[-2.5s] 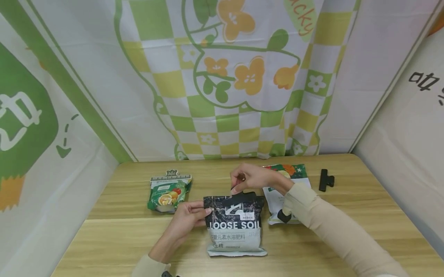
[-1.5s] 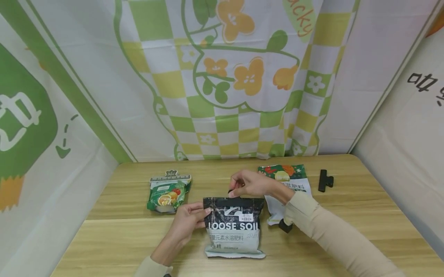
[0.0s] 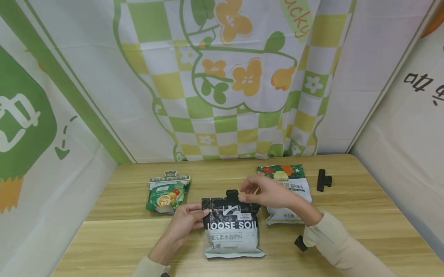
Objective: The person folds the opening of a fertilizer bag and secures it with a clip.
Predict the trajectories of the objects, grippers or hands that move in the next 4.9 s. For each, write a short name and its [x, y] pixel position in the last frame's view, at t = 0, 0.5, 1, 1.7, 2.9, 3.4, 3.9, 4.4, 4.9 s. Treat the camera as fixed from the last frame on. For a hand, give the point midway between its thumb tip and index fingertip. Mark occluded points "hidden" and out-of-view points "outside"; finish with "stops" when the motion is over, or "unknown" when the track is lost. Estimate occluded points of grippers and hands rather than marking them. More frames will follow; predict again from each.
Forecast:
black and white Loose Soil bag: [232, 228] [232, 228] [232, 228] [232, 227] [229, 228] [227, 222] [227, 208] [224, 199] [224, 192]
black bag clip: [232, 198] [232, 198] [232, 198] [231, 198] [229, 199] [228, 193] [227, 182] [225, 176] [224, 171]
left hand: [203, 207] [203, 207] [204, 208] [203, 208] [202, 208] [199, 203] [199, 192] [198, 184] [198, 179]
right hand: [234, 194] [240, 211] [246, 226] [247, 238] [243, 244] [240, 237] [241, 222] [238, 213] [235, 204]

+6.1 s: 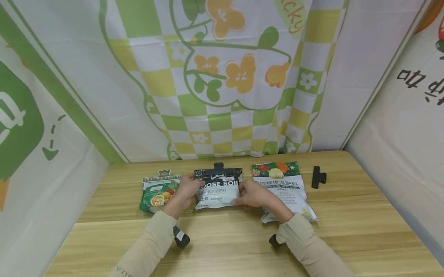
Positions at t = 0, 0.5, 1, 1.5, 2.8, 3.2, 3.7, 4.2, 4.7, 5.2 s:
white and green fertilizer bag: [282, 192] [282, 192] [282, 192] [282, 192] [283, 192] [283, 192] [285, 191] [283, 187] [274, 186] [261, 190]
left hand: [194, 178] [203, 172] [219, 172] [240, 180] [260, 188] [261, 190] [262, 190] [257, 186] [246, 185] [233, 187]
right hand: [229, 198] [233, 193] [254, 190] [283, 190] [291, 198] [291, 199] [293, 196] [290, 193] [282, 191] [270, 196]

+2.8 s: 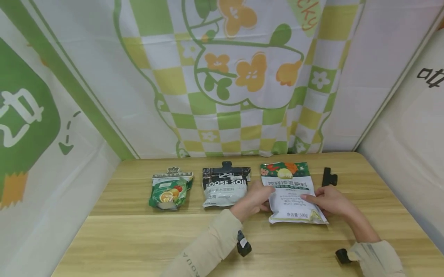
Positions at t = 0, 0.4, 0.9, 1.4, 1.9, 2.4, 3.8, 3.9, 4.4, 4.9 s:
white and green fertilizer bag: [292, 193] [292, 192] [294, 192] [292, 187] [283, 186] [269, 190] [238, 207] [237, 208] [236, 212] [235, 214]
left hand: [268, 188] [269, 190] [270, 190] [266, 186] [254, 185] [241, 186] [211, 202] [210, 203] [210, 206] [211, 207]
right hand: [299, 199] [300, 200] [302, 198] [299, 193] [291, 191] [278, 196] [249, 208] stops

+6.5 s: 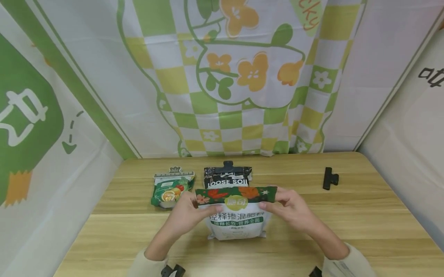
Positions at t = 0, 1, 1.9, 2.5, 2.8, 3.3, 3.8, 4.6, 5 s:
white and green fertilizer bag: [237, 219] [236, 218] [237, 222] [236, 220] [237, 219] [239, 225] [243, 231] [247, 235] [247, 235]
left hand: [202, 209] [205, 204] [211, 212] [210, 210] [209, 209] [212, 209] [215, 213] stops
right hand: [252, 204] [253, 203] [249, 209] [250, 209] [251, 206] [254, 206] [258, 211] [254, 210] [252, 213]

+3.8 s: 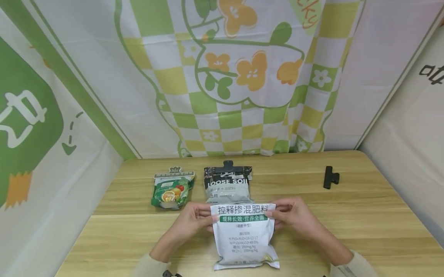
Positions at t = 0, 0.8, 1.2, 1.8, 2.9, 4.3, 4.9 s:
left hand: [215, 213] [218, 213] [218, 212] [231, 211] [219, 218] [219, 211] [219, 213]
right hand: [259, 210] [254, 210] [252, 213] [248, 211] [252, 213] [264, 205] [272, 197]

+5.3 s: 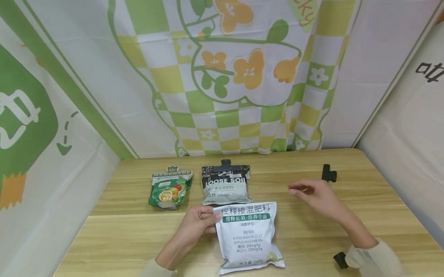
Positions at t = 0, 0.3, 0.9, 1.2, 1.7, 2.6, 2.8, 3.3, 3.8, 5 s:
black bag clip: [327, 175] [327, 175] [327, 175] [327, 175] [328, 176] [328, 180] [327, 180] [324, 177] [314, 172] [288, 175]
right hand: [282, 188] [297, 182] [324, 171] [327, 169] [326, 169] [325, 179] [324, 178] [318, 174] [307, 169] [280, 174]

